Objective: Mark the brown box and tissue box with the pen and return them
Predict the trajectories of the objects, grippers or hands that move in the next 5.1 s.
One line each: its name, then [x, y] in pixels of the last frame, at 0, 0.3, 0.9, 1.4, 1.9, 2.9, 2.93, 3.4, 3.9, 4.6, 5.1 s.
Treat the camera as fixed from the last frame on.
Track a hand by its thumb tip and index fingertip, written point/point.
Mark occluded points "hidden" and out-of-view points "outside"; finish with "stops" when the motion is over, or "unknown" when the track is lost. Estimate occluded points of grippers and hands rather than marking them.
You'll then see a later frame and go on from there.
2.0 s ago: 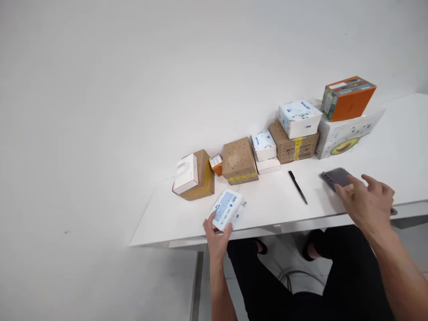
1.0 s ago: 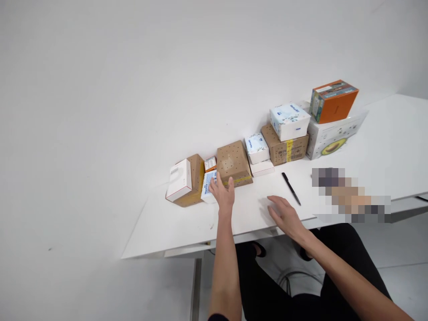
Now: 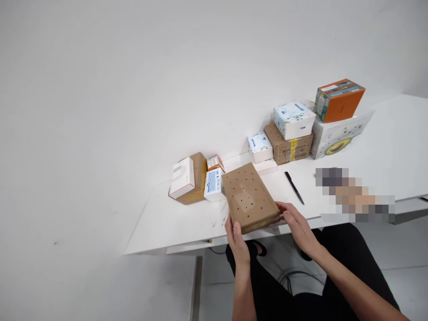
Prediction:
dotted brown box with yellow tape: [249, 197] [245, 207] [250, 204] [257, 199] [258, 199] [256, 195] [256, 195] [258, 207] [262, 209] [260, 204] [261, 202]
black pen: [294, 187] [294, 187] [294, 187] [294, 187] [294, 187] [294, 187] [294, 187] [294, 187] [294, 187] [293, 187] [339, 167]
left hand: [233, 223]/[230, 212] [234, 227]/[229, 212] [227, 222]/[216, 211] [233, 224]/[228, 212] [226, 218]/[227, 211] [235, 223]/[229, 220] [235, 223]/[229, 220] [233, 225]/[230, 219] [230, 227]/[233, 224] [273, 227]/[274, 217] [278, 217]/[278, 209]
right hand: [284, 212]/[275, 204] [275, 240]/[262, 242] [291, 191]/[286, 179] [299, 205]/[289, 203] [299, 204]/[289, 202] [299, 203]/[286, 196] [299, 202]/[286, 196] [299, 199]/[285, 196] [298, 201]/[286, 199] [300, 196]/[303, 200] [316, 179]/[312, 178]

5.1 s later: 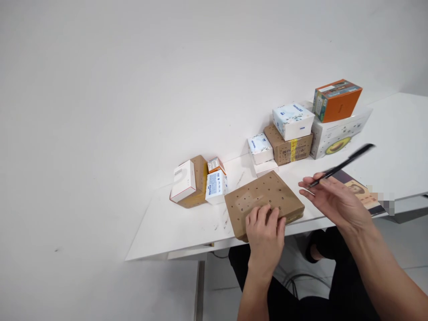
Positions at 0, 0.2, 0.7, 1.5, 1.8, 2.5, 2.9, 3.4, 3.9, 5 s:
dotted brown box with yellow tape: [263, 203] [263, 202] [262, 201] [262, 200] [263, 200] [267, 204] [259, 208] [243, 197] [241, 176] [237, 173]
black pen: [340, 166] [319, 177] [275, 188] [271, 191] [270, 191] [310, 186] [301, 187] stops
left hand: [281, 218]/[281, 210] [263, 216]/[264, 234] [236, 205]/[242, 227] [237, 206]/[242, 228] [237, 205]/[242, 228] [243, 208]/[240, 194] [233, 212]/[238, 203] [248, 225]/[235, 208] [247, 188]/[240, 178] [229, 190]/[232, 181]
right hand: [318, 179]/[314, 178] [285, 184]/[282, 183] [261, 190]/[263, 197] [259, 193]/[260, 199] [259, 193]/[260, 198] [306, 192]/[313, 195] [302, 204]/[304, 208] [269, 206]/[262, 199] [278, 205]/[274, 206] [254, 190]/[254, 177]

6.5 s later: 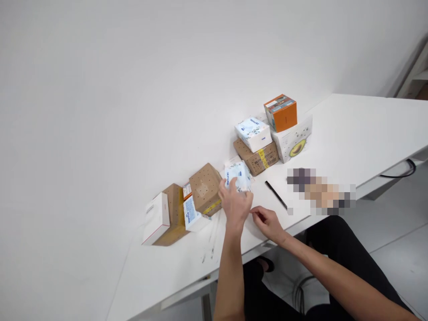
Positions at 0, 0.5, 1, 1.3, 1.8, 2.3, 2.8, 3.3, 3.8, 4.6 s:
black pen: [276, 195] [276, 195] [276, 195] [276, 195] [276, 195] [276, 195] [276, 195] [276, 196] [273, 190] [257, 192]
white and blue tissue box: [238, 177] [232, 227] [236, 217] [240, 217] [240, 219] [240, 217] [242, 219] [243, 220] [242, 219] [239, 219]
left hand: [244, 192]/[235, 178] [227, 241]/[212, 232] [231, 230]/[219, 220] [231, 237]/[221, 227] [222, 232]/[222, 224] [227, 237]/[221, 227] [232, 239]/[223, 231] [231, 240]/[224, 229] [243, 237]/[238, 225] [240, 233]/[241, 223]
right hand: [255, 216]/[250, 216] [252, 214]/[250, 207] [254, 214]/[251, 205] [263, 217]/[257, 209] [258, 211]/[255, 206] [260, 213]/[255, 205] [260, 212]/[257, 205] [270, 201]/[272, 193] [272, 200]/[279, 204] [243, 199]/[245, 202]

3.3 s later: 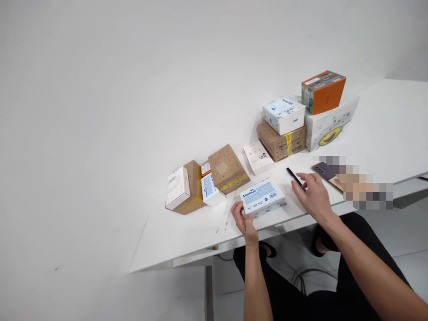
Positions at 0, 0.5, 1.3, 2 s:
black pen: [298, 181] [295, 176] [278, 174] [275, 175]
left hand: [249, 214]/[243, 203] [261, 213]/[257, 201] [258, 209]/[259, 200] [257, 209]/[258, 200]
right hand: [293, 183]/[295, 176] [294, 183]/[301, 187] [265, 178]/[267, 181] [264, 179]/[264, 182]

